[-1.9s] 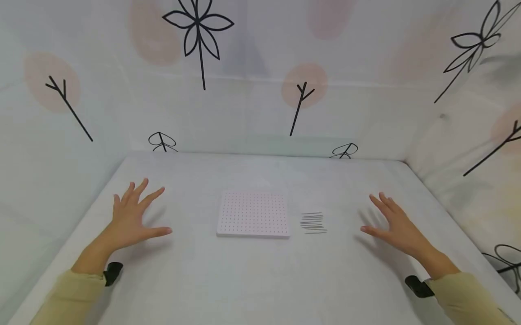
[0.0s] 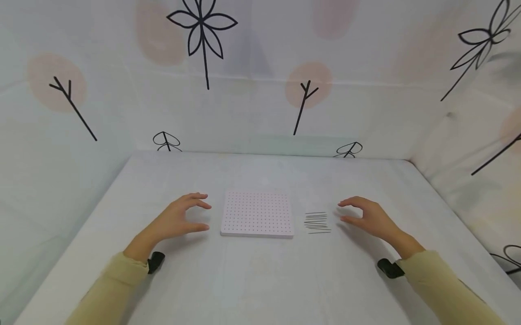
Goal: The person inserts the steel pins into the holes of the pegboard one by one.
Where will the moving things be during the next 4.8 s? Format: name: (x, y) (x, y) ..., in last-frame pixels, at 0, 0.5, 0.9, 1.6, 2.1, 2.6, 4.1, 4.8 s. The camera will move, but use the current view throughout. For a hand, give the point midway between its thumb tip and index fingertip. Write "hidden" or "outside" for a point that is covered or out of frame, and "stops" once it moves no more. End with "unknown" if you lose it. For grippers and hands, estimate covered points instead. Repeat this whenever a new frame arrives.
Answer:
thin steel pin: (316, 212) (316, 212) (316, 212) (316, 212) (316, 212) (312, 214) (311, 202) (307, 208)
left hand: (216, 219) (224, 225) (229, 230) (233, 232) stops
right hand: (349, 214) (343, 213) (339, 213) (331, 212) (323, 212) (317, 214) (320, 204) (315, 207)

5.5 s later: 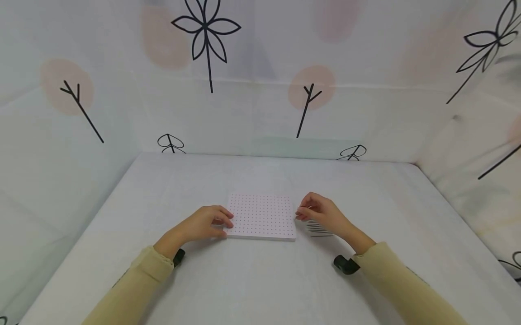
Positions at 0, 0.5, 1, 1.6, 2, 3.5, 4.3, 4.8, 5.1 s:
thin steel pin: (297, 216) (290, 217) (284, 218) stops
right hand: (306, 212) (301, 213) (294, 215) (292, 215) (293, 213) (291, 220) (311, 221) (320, 222) (323, 221)

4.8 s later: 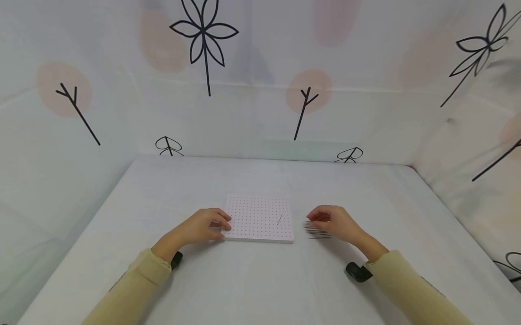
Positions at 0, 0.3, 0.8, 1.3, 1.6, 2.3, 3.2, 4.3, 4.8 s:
thin steel pin: hidden (315, 221) (315, 221) (315, 221) (314, 222) (314, 222) (310, 215) (297, 221) (291, 223)
right hand: (318, 224) (320, 223) (323, 224) (320, 222) (320, 223) (321, 222) (318, 215) (305, 218) (300, 219)

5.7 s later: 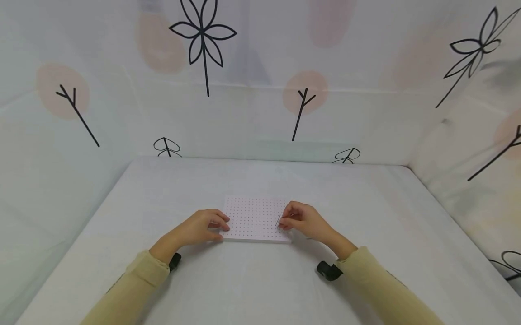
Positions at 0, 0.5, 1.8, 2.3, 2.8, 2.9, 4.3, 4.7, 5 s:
right hand: (289, 222) (288, 225) (294, 225) (305, 226) (313, 228) (314, 228) (318, 226) stops

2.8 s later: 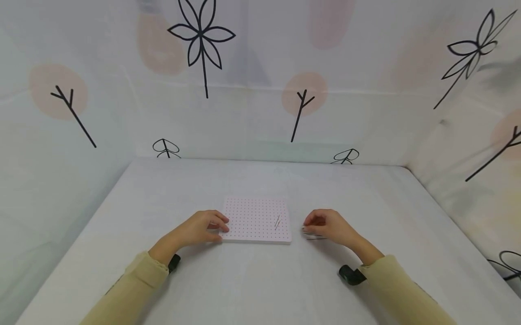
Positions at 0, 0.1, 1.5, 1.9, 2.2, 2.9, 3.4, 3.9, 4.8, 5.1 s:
thin steel pin: hidden (313, 227) (312, 226) (312, 226) (311, 225) (309, 217) (308, 219) (304, 221) (293, 224) (290, 225)
right hand: (313, 230) (315, 230) (318, 227) (319, 227) (318, 226) (318, 221) (315, 222) (310, 222) (300, 224) (297, 225)

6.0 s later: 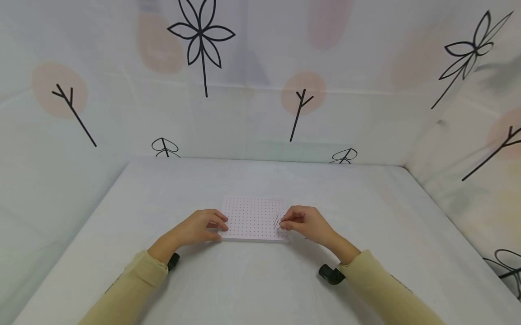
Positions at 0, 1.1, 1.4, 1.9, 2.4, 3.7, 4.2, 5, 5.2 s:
right hand: (289, 226) (283, 231) (285, 232) (294, 231) (303, 230) (319, 228) (318, 228) stops

